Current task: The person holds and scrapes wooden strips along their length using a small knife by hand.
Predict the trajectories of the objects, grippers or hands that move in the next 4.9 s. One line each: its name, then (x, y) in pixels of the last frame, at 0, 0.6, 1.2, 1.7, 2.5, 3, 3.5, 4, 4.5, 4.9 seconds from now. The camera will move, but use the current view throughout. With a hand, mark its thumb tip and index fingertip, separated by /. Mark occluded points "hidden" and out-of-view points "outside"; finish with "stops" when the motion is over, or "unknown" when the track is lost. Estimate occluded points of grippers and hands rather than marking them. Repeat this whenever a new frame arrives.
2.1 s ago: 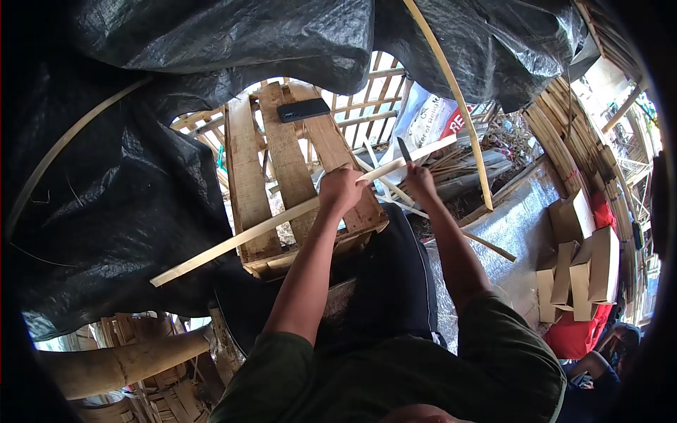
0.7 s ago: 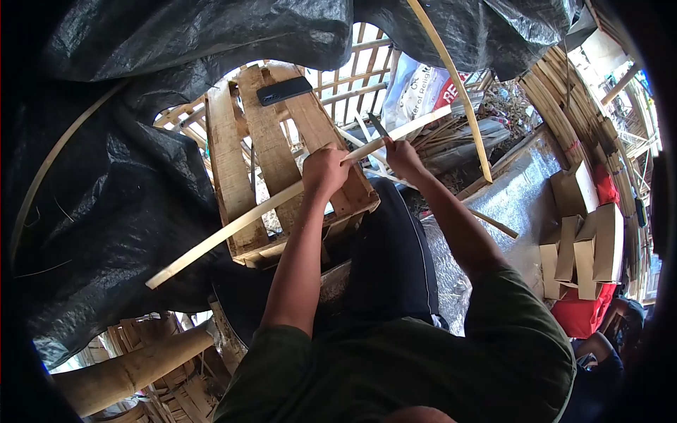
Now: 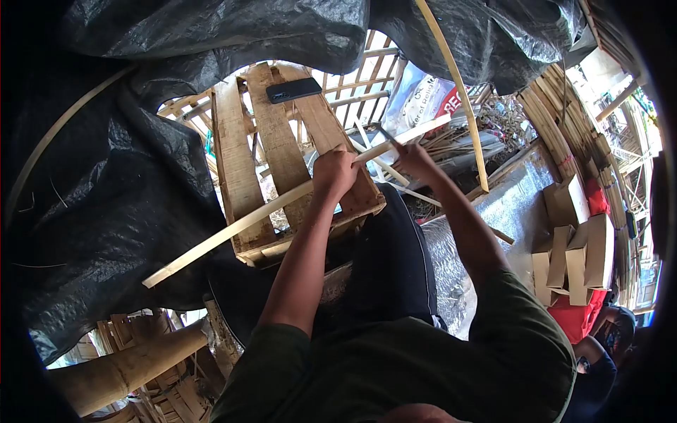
small knife with pink handle: (395, 144) (389, 144) (411, 136) (394, 145) (385, 144) (404, 131) (413, 137) (387, 141) (382, 142) (383, 136)
right hand: (394, 147)/(399, 151) (389, 149)/(395, 164) (400, 148)/(403, 150) (395, 148)/(397, 158) (384, 140)/(393, 154) (401, 130)/(413, 140) (409, 137)/(412, 152) (392, 138)/(397, 147) (389, 140)/(393, 145) (380, 143)/(387, 159)

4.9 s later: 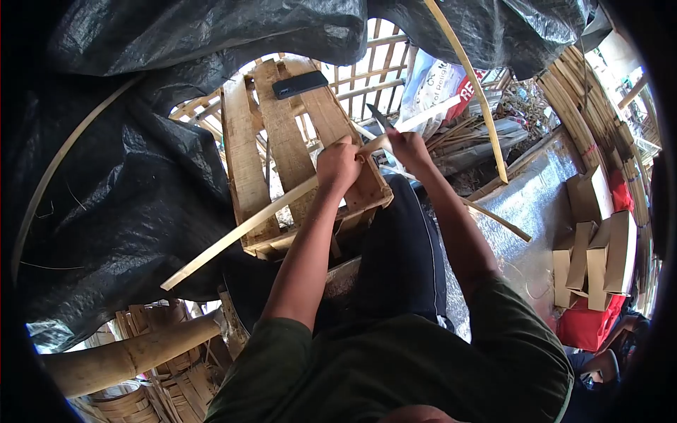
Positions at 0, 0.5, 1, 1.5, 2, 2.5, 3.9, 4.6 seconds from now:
long pale bamboo strip: (309, 185) (311, 184) (310, 185) (325, 177) (316, 178) (310, 177) (305, 183) (304, 183)
small knife with pink handle: (387, 127) (376, 136) (419, 124) (405, 137) (410, 132) (414, 128) (407, 141) (398, 130)
left hand: (363, 157)/(357, 154) (364, 155)/(357, 152) (366, 154)/(360, 150) (342, 173)/(337, 168) (295, 192)/(285, 187) (304, 184)/(294, 181) stops
right hand: (384, 134)/(393, 151) (369, 152)/(375, 153) (407, 129)/(408, 141) (394, 137)/(398, 152) (404, 133)/(401, 149) (414, 129)/(416, 142) (408, 144)/(410, 158) (396, 132)/(402, 143)

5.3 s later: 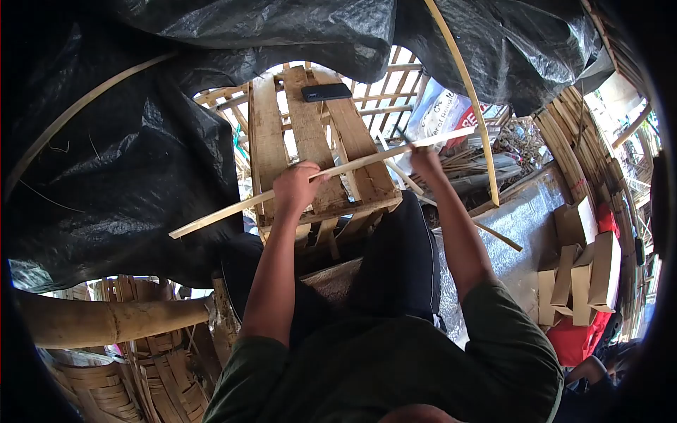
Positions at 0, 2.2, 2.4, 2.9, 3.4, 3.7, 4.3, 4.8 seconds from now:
small knife with pink handle: (411, 147) (406, 155) (425, 146) (396, 152) (424, 144) (434, 140) (438, 137) (430, 136)
right hand: (411, 145)/(417, 151) (404, 155)/(411, 167) (419, 150)/(422, 162) (402, 163)/(408, 170) (412, 152)/(414, 164) (425, 144)/(424, 157) (416, 143)/(414, 155) (415, 139)/(422, 155)

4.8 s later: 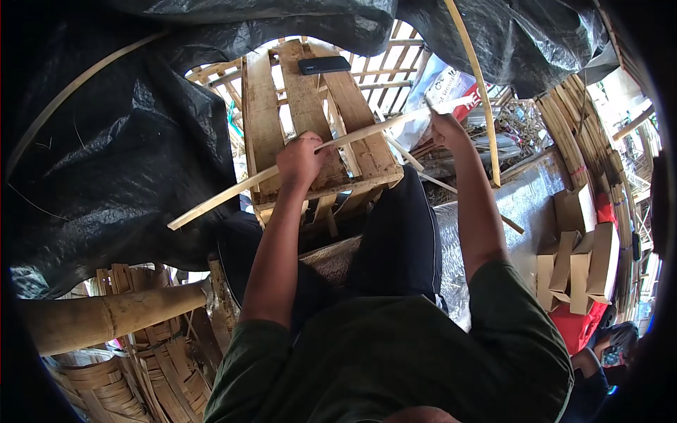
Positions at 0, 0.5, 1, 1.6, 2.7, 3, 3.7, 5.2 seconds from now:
long pale bamboo strip: (322, 148) (316, 153) (314, 151) (306, 145) (306, 145) (306, 145) (306, 145) (327, 153)
small knife with pink handle: (434, 112) (414, 124) (425, 113) (353, 107) (359, 95) (357, 102) (360, 120) (426, 129)
left hand: (333, 149)/(320, 146) (333, 150)/(320, 146) (331, 150)/(322, 141) (316, 136)/(286, 98) (307, 133)/(295, 97) (314, 138)/(297, 101) (359, 155)/(323, 108) (335, 155)/(322, 129)
right hand: (418, 114)/(425, 131) (413, 122)/(415, 133) (425, 116)/(426, 127) (336, 127)/(340, 129) (329, 121)/(353, 121) (328, 126)/(352, 126) (332, 141)/(349, 142) (425, 133)/(414, 143)

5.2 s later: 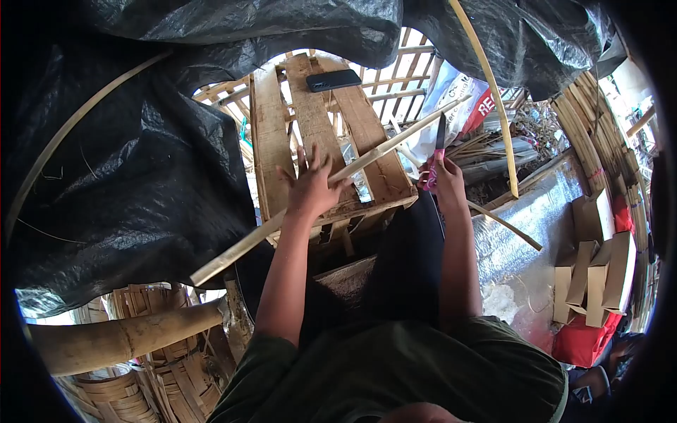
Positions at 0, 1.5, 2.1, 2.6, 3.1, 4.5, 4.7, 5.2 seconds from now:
long pale bamboo strip: (338, 178) (339, 176) (333, 182) (323, 188) (319, 189) (326, 208) stops
small knife with pink handle: (440, 148) (407, 135) (407, 136) (424, 127) (404, 132) (363, 126) (354, 137) (357, 144)
left hand: (347, 180)/(332, 153) (345, 170)/(341, 171) (341, 168)/(340, 164) (338, 170)/(335, 166) (336, 170)/(333, 161) (325, 187)/(325, 153) (334, 178)/(306, 142) (353, 190)/(320, 154)
right hand: (440, 152)/(428, 163) (417, 139)/(419, 150) (412, 135)/(419, 149) (414, 131)/(421, 148) (409, 132)/(419, 150) (350, 139)/(353, 151) (337, 156)/(344, 170) (346, 157)/(340, 170)

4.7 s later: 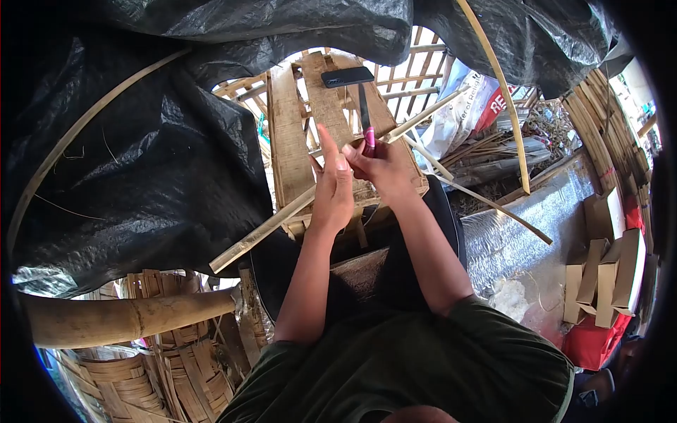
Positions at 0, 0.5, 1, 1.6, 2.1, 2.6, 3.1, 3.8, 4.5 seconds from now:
small knife with pink handle: (367, 125) (370, 132) (381, 134) (380, 136) (381, 139) (385, 143) (407, 132) (378, 147) (380, 142)
left hand: (348, 159)/(321, 128) (366, 172)/(335, 139) (380, 180)/(348, 146) (381, 181)/(351, 144) (376, 177)/(341, 143) (388, 188)/(356, 151) (378, 187)/(344, 148) (379, 213)/(369, 158) (380, 213)/(358, 157)
right hand: (351, 142)/(358, 156) (359, 144)/(354, 157) (372, 143)/(363, 158) (371, 151)/(366, 163) (372, 155)/(366, 161) (376, 153)/(373, 163) (388, 141)/(380, 152) (369, 158)/(366, 171) (371, 159)/(366, 168)

